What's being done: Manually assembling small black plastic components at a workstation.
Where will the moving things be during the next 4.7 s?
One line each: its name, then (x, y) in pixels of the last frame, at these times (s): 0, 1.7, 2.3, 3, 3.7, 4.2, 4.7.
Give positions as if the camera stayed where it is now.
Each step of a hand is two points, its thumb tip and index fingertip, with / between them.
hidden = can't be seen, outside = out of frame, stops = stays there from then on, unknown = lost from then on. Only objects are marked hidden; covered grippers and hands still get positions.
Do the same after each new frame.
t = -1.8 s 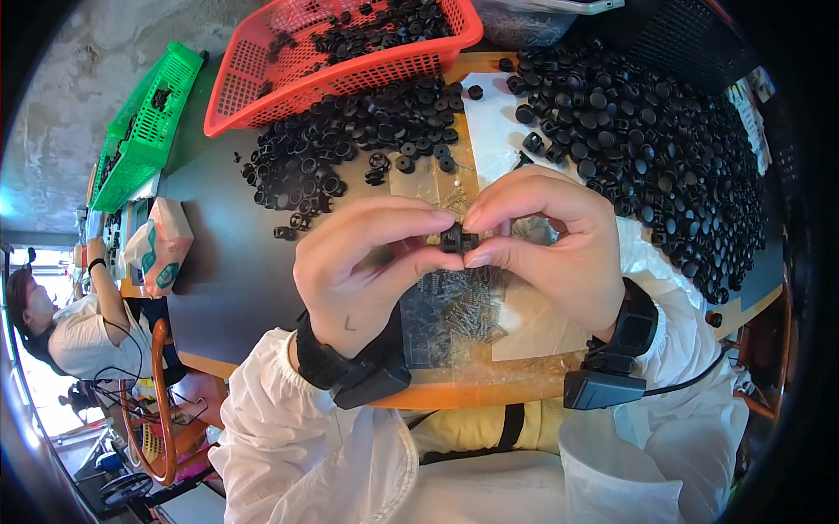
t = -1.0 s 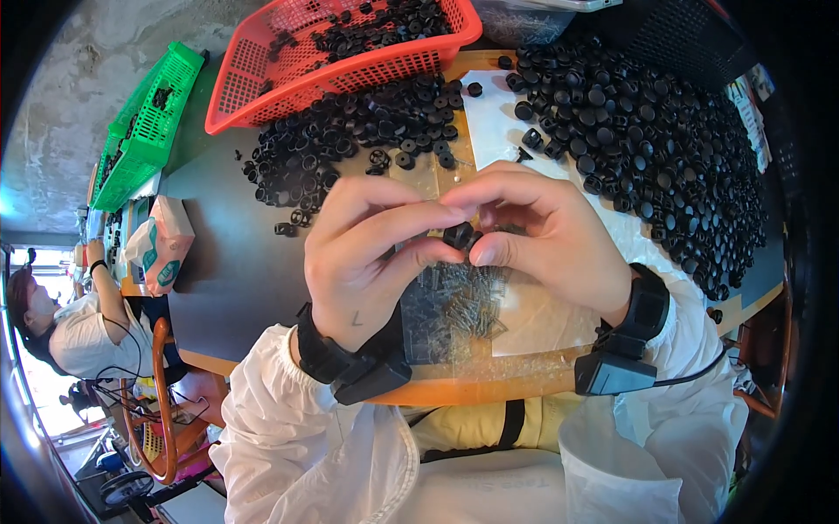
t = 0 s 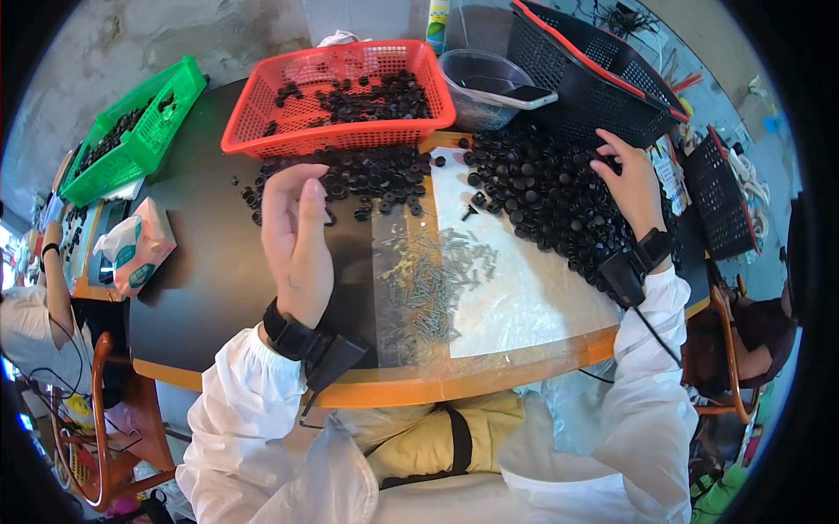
left hand: (315, 187)/(325, 174) (410, 265)/(405, 236) (413, 276)/(403, 229) (342, 210)/(341, 200) (419, 282)/(407, 242) (419, 286)/(410, 248) (426, 290)/(415, 252)
right hand: (594, 162)/(594, 140) (439, 264)/(434, 242) (437, 275)/(432, 256) (437, 252)/(430, 229) (435, 269)/(430, 241) (432, 276)/(429, 247) (436, 275)/(433, 251)

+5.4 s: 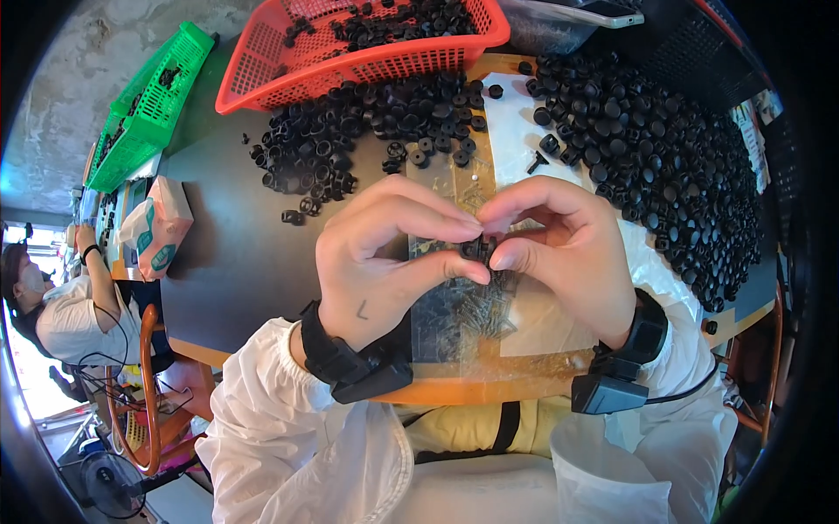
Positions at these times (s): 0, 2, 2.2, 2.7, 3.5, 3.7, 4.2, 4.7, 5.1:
small black plastic wheel: (486, 249) (496, 294) (490, 295) hidden hidden hidden hidden hidden hidden
black plastic wheel housing: (472, 249) (486, 295) (484, 295) hidden hidden hidden hidden hidden hidden
pile of black plastic wheels and housings: (364, 127) (364, 127) (364, 127) (364, 127) (398, 124) (402, 124) (381, 121) stops
small black plastic wheel: hidden hidden hidden hidden hidden hidden hidden (488, 158) (496, 194)
left hand: (473, 274)/(458, 233) (503, 320)/(492, 281) (495, 317)/(490, 282) (319, 254)/(221, 136) (390, 201)/(296, 97) (399, 200)/(301, 94) (366, 168)/(267, 88) (438, 198)/(433, 157) (474, 208)/(473, 187)
right hand: (491, 253)/(476, 209) (496, 318)/(473, 279) (492, 308)/(475, 277) (677, 133)/(670, 104) (720, 128)/(722, 98) (704, 99)/(701, 55) (478, 118)/(475, 97) (498, 164)/(480, 140) (510, 200)/(491, 175)

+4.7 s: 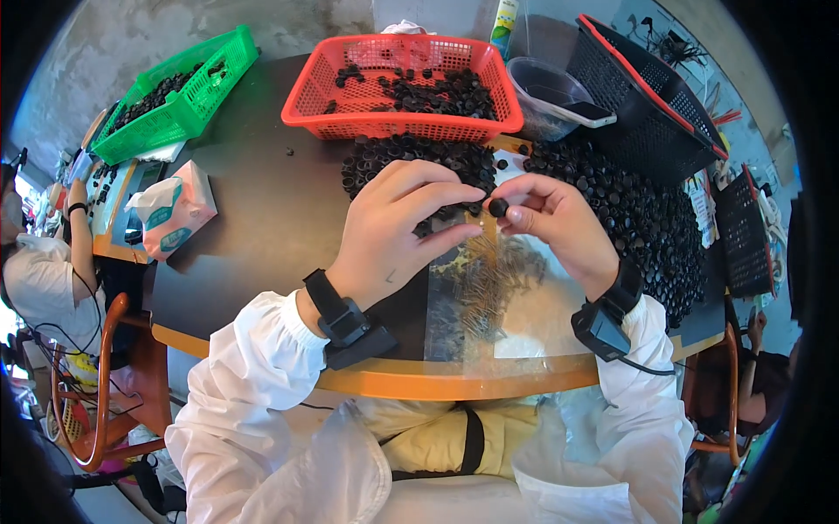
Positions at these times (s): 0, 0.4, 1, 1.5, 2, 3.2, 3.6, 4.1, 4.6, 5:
small black plastic wheel: (498, 207) (500, 232) (487, 241) (503, 247) (492, 246) (530, 212) (556, 179) (500, 234) (501, 243) (500, 242)
black plastic wheel housing: hidden hidden hidden hidden hidden hidden (508, 199) (480, 223) (484, 244) (485, 244)
small metal axle pin: hidden hidden hidden hidden hidden hidden (554, 172) (490, 230) (494, 243) hidden
left hand: (463, 229)/(471, 197) (483, 241)/(489, 224) (473, 249)/(473, 220) (473, 254)/(472, 218) (442, 287)/(448, 275) (484, 219)/(487, 185) (498, 209)/(507, 187) (476, 242)/(484, 208) (477, 266)/(484, 230) (479, 264)/(482, 226)
right hand: (506, 211)/(494, 194) (509, 238)/(495, 221) (503, 248)/(503, 217) (500, 261)/(503, 233) (495, 261)/(493, 234) (523, 230)/(519, 205) (558, 189)/(554, 174) (500, 248)/(498, 228) (499, 259)/(499, 233) (498, 257)/(499, 230)

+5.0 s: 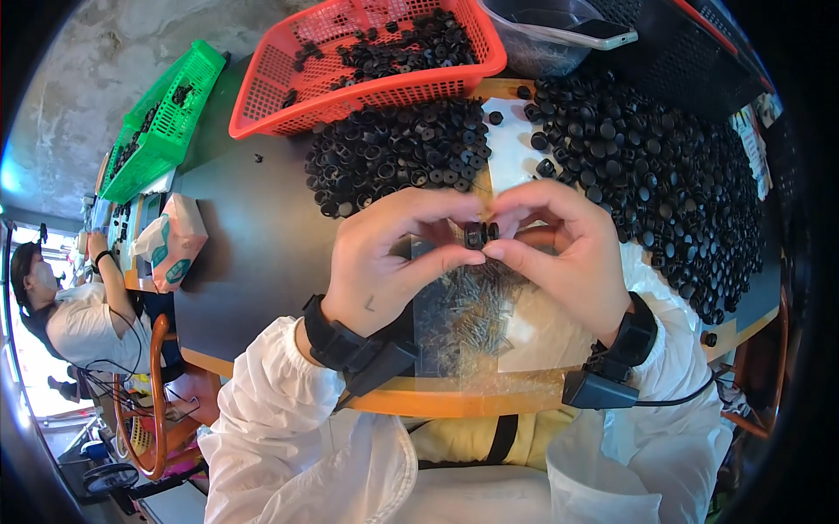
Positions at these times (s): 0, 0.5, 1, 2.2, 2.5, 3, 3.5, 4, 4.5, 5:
small black plastic wheel: (493, 232) (493, 245) (490, 247) (497, 268) hidden hidden hidden hidden hidden hidden
black plastic wheel housing: (475, 236) (478, 247) (475, 245) (488, 269) hidden hidden hidden hidden hidden hidden
small black plastic wheel: hidden hidden hidden hidden hidden hidden hidden (485, 199) (482, 222) (483, 225)
left hand: (470, 261)/(466, 214) (476, 271)/(462, 229) (471, 270)/(457, 229) (477, 274)/(489, 243) (413, 201)/(413, 168) (458, 247)/(467, 234) (459, 284)/(467, 272) (450, 236)/(450, 217) (451, 228)/(448, 214) (445, 218)/(443, 201)
right hand: (492, 252)/(491, 216) (496, 259)/(495, 229) (495, 267)/(490, 232) (502, 287)/(487, 250) (638, 117)/(642, 93) (516, 172)/(493, 147) (495, 170)/(492, 149) (491, 212)/(484, 179) (481, 238)/(478, 215) (485, 232)/(483, 209)

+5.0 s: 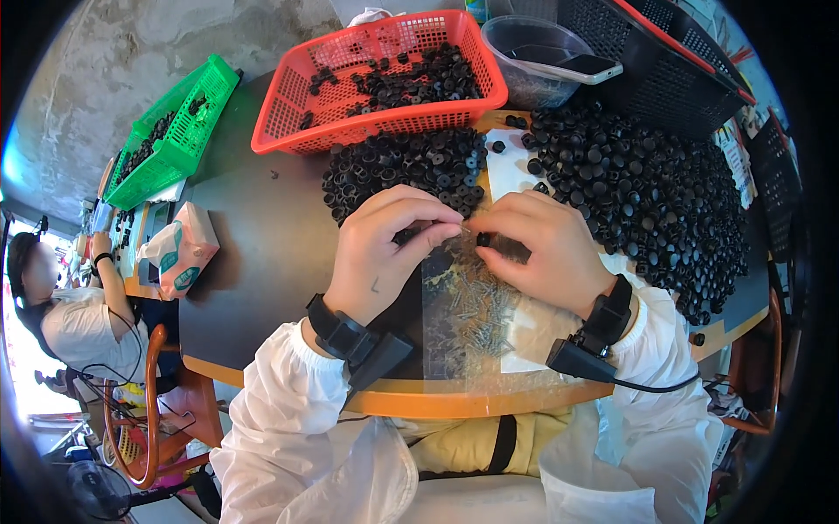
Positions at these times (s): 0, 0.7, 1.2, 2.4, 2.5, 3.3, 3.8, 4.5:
small black plastic wheel: (484, 240) (480, 233) (492, 213) (477, 234) (477, 234) (476, 238) (475, 243) (476, 263)
black plastic wheel housing: hidden hidden hidden (459, 237) (460, 238) (462, 239) (462, 241) (466, 256)
left hand: (450, 234)/(449, 219) (452, 239)/(452, 226) (436, 222)/(423, 186) (462, 259)/(458, 218) (462, 260)/(458, 220) (468, 261)/(458, 220) (465, 261)/(455, 219) (474, 286)/(467, 238)
right hand: (485, 247)/(484, 225) (484, 245)/(483, 221) (492, 229)/(493, 204) (481, 248)/(480, 219) (481, 248)/(481, 219) (479, 255)/(481, 227) (483, 259)/(480, 234) (478, 271)/(455, 214)

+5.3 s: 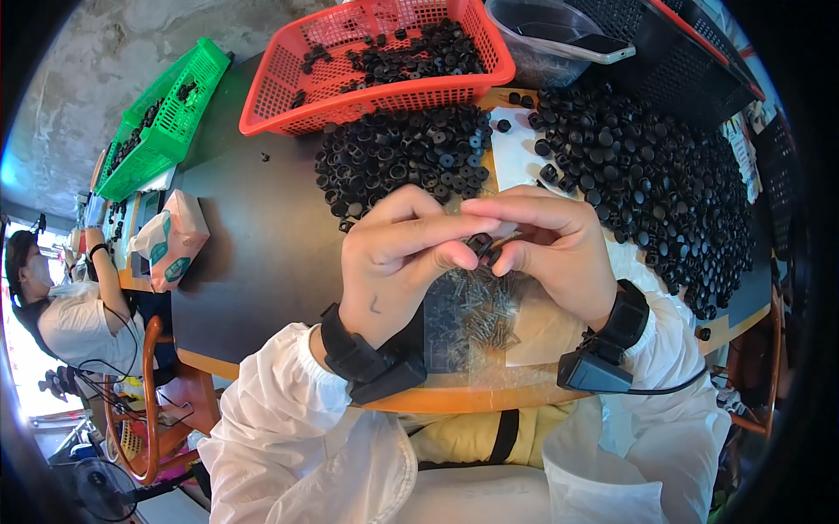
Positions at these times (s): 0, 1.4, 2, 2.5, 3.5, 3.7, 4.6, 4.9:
small black plastic wheel: hidden hidden hidden (479, 195) (482, 215) (486, 205) (483, 215) (516, 166)
left hand: (473, 255)/(484, 220) (395, 163)/(396, 143) (433, 229)/(431, 219) (433, 201)/(440, 179) (456, 224)/(455, 191) (450, 214)/(457, 187) (452, 224)/(462, 195) (407, 217)/(395, 199)
right hand: (492, 260)/(463, 205) (639, 102)/(648, 89) (483, 210)/(475, 189) (488, 206)/(476, 169) (485, 227)/(477, 185) (488, 219)/(484, 173) (491, 225)/(483, 184) (531, 160)/(506, 154)

